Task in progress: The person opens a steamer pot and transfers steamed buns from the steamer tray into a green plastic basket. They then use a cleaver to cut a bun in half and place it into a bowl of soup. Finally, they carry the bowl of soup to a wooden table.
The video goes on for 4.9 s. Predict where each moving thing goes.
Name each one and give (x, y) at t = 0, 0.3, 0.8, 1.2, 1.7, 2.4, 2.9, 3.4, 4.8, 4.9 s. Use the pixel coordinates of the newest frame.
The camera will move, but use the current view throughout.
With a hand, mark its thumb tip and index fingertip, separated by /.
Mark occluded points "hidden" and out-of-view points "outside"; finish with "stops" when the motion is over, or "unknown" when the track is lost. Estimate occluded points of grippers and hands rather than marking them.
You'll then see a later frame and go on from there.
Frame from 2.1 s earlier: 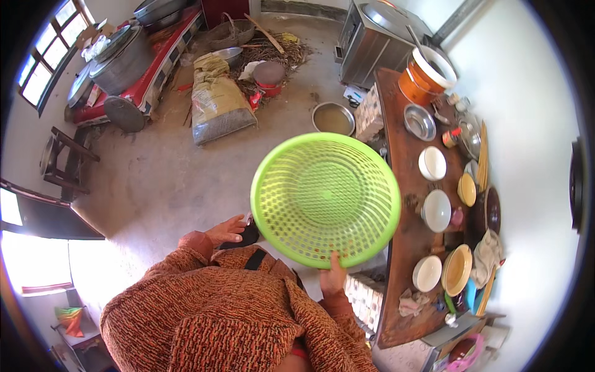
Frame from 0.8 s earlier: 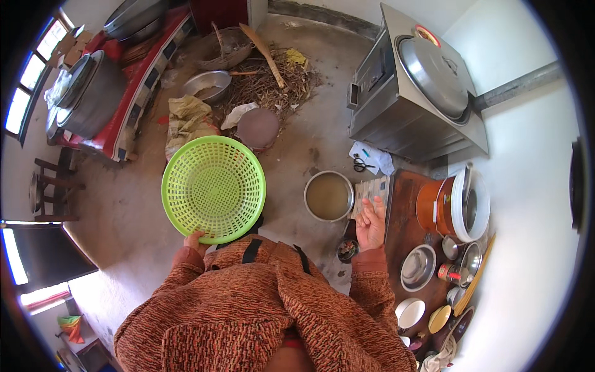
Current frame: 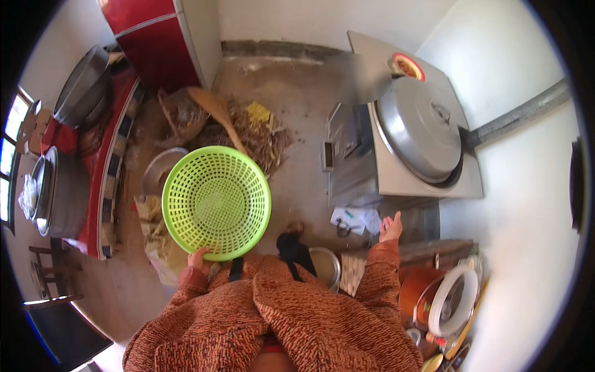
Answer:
green plastic basket: (217, 203) (255, 151) (343, 120) (392, 132) (413, 161) (449, 185) (451, 193) (428, 201) (409, 209) (410, 212)
metal steamer lid: (420, 128) (420, 128) (420, 128) (420, 128) (420, 128) (420, 128) (420, 128) (420, 128) (443, 83) (443, 77)
red-rimmed bowl of stew: (407, 67) (407, 67) (407, 67) (407, 67) (407, 67) (404, 66) (372, 56) (380, 49) (377, 53) (377, 53)
left hand: (205, 248)/(206, 242) (235, 194)/(233, 187) (303, 125)/(303, 121) (350, 110)/(354, 110) (395, 97)/(395, 102) (388, 66)/(388, 70) (351, 54)/(350, 57) (370, 60)/(367, 61) (460, 69)/(457, 69) (460, 53)/(457, 54)
right hand: (397, 212)/(393, 215) (389, 202)/(390, 201) (388, 207)/(389, 206) (406, 195)/(406, 198) (412, 191)/(411, 195) (417, 180)/(415, 189) (415, 189)/(415, 193) (393, 195)/(395, 204) (371, 190)/(374, 205) (371, 192)/(373, 207)

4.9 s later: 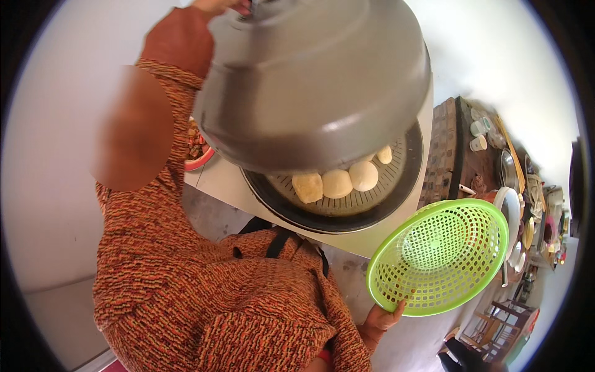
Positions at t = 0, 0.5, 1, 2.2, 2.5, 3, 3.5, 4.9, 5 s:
green plastic basket: (437, 258) (438, 255) (437, 263) (418, 294) (409, 266) (403, 263) (416, 301) (424, 334) (426, 329)
metal steamer lid: (311, 79) (208, 38) (208, 33) (260, 66) (262, 58) (256, 60) stops
mauve cloth rag: (478, 184) (478, 184) (478, 184) (478, 184) (478, 184) (478, 184) (478, 184) (485, 171) (488, 170)
left hand: outside outside (192, 0)/(188, 1) (250, 24)/(243, 25) (252, 16)/(239, 6) (381, 159)/(387, 152) (430, 214)/(435, 209) (483, 169)/(481, 171) (486, 167)/(485, 165)
right hand: (405, 302)/(410, 288) (405, 301)/(408, 286) (401, 312)/(401, 297) (367, 327)/(376, 315) (378, 306)/(378, 293) (389, 306)/(386, 296) (396, 335)/(393, 325) (419, 313)/(413, 307) (423, 312)/(417, 306)

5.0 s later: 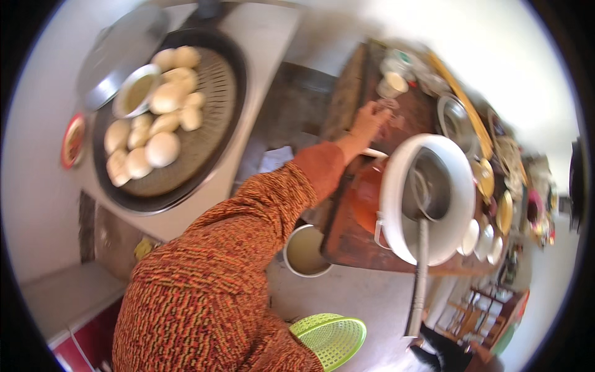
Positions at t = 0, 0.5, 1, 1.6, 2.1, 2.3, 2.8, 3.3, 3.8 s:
green plastic basket: (329, 340) (337, 313) (315, 308) (319, 297) (291, 241) (229, 184) (103, 176) (105, 182) (104, 182)
mauve cloth rag: (389, 113) (160, 140) (67, 140) (91, 152) (72, 166) (72, 166) hidden hidden hidden
large cream steamed bun: (166, 98) (166, 98) (166, 98) (166, 98) (166, 98) (166, 98) (166, 98) (185, 99) (181, 91)
left hand: (389, 111)/(391, 109) (160, 101)/(182, 94) (53, 135)/(60, 126) (102, 160)/(96, 156) (105, 176)/(99, 166) (96, 217)/(121, 183) (90, 233)/(90, 218) stops
right hand: (325, 318)/(320, 308) (303, 298)/(298, 287) (277, 298)/(274, 287) (264, 307)/(262, 294) (263, 303)/(262, 283) (236, 267)/(249, 243) (139, 160)/(170, 114) (184, 115)/(189, 80) (170, 106)/(184, 79)

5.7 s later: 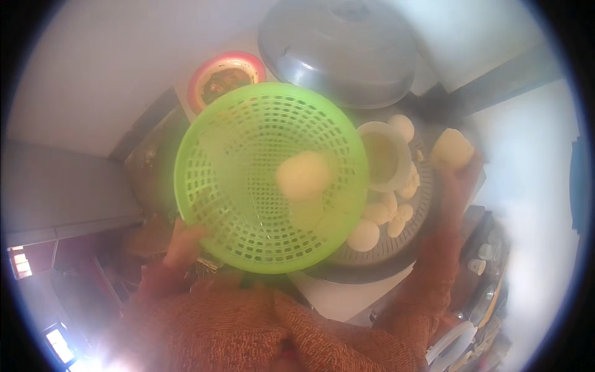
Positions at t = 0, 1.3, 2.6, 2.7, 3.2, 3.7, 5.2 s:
green plastic basket: (271, 178) (413, 285) (374, 294) (372, 293) (361, 300) (365, 309) (361, 243)
small tan steamed bun: (452, 151) (310, 153) stops
round white steamed bun: (401, 128) (401, 128) (393, 277) (368, 293) (256, 202) stops
large oval steamed bun: (330, 168) (330, 168) (330, 168) (330, 168) (330, 168) (333, 161) (265, 156)
left hand: (205, 229)/(204, 204) (400, 166)/(398, 141) (368, 266)/(418, 257) (347, 280)/(389, 277) (332, 173)/(332, 160) (340, 170)/(330, 137) (301, 216)/(324, 202)
right hand: (443, 156)/(463, 143) (383, 348)/(397, 324) (330, 346)/(350, 332) (329, 347)/(349, 333) (318, 350)/(336, 335) (315, 352)/(334, 339) (336, 318)/(358, 296)

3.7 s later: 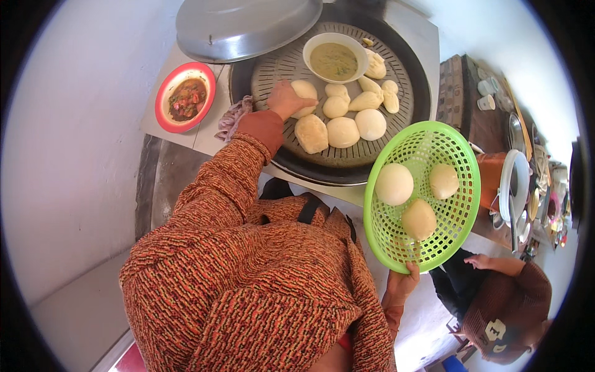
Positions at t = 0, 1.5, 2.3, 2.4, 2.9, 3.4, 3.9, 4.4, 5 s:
green plastic basket: (422, 197) (373, 138) (252, 138) (258, 144) (272, 139) (282, 136) (265, 136) (267, 136) (263, 131)
large oval steamed bun: (302, 98) (239, 114) stops
small two-lobed steamed bun: (390, 97) (390, 97) (390, 97) (400, 98) (404, 99) (332, 89) (422, 222) stops
V-shaped pointed steamed bun: (369, 96) (369, 96) (369, 96) (369, 96) (369, 96) (369, 96) (369, 96) (384, 98) (425, 237)
left hand: (314, 102)/(286, 83) (308, 150)/(319, 129) (215, 203)/(213, 177) (222, 210)/(218, 184) (228, 204)/(226, 178) (235, 197)/(237, 172) (229, 204)/(226, 178) (232, 204)/(225, 177) (233, 201)/(228, 175)
right hand: (409, 264)/(416, 242) (403, 218)/(407, 187) (396, 118)/(411, 90) (394, 124)/(399, 87) (399, 108)/(404, 92) (343, 115)/(336, 72) (380, 104)/(393, 96) (382, 102)/(399, 96) (394, 76)/(398, 66)

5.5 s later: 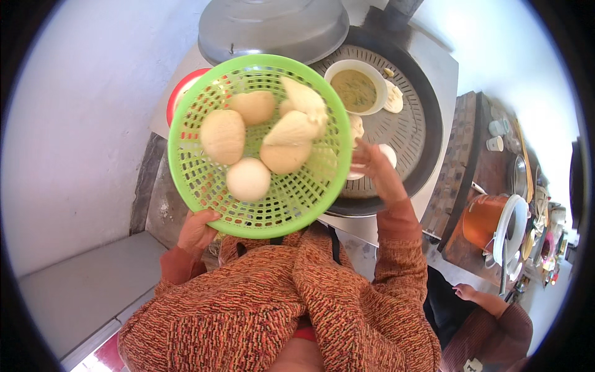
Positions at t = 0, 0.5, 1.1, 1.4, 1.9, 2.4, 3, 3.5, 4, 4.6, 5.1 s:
green plastic basket: (259, 146) (341, 181) (392, 245) (390, 241) (388, 243) (389, 241) (386, 242) (388, 243) (396, 246) (384, 252) (398, 249)
gourd-shaped steamed bun: (356, 127) (356, 127) (356, 127) (356, 127) (337, 132) (378, 184) (380, 221) (380, 221) (380, 221) hidden hidden
left hand: (217, 215)/(215, 187) (253, 208)/(272, 171) (368, 223)/(369, 219) (338, 148)/(338, 137) (329, 128)/(342, 127) (360, 189)/(385, 167) (398, 189)/(406, 176) (353, 211)/(340, 197) (351, 252)/(347, 246) (352, 259)/(350, 254) (354, 261)/(355, 256)
right hand: (373, 146)/(355, 142) (374, 254)/(376, 232) (385, 295)/(394, 280) (388, 292)/(391, 280) (388, 293)/(389, 282) (387, 293)/(388, 281) (383, 294)/(387, 281) (397, 300)/(391, 283) (428, 298)/(435, 293) (369, 162)/(376, 136) (340, 171)/(334, 149)

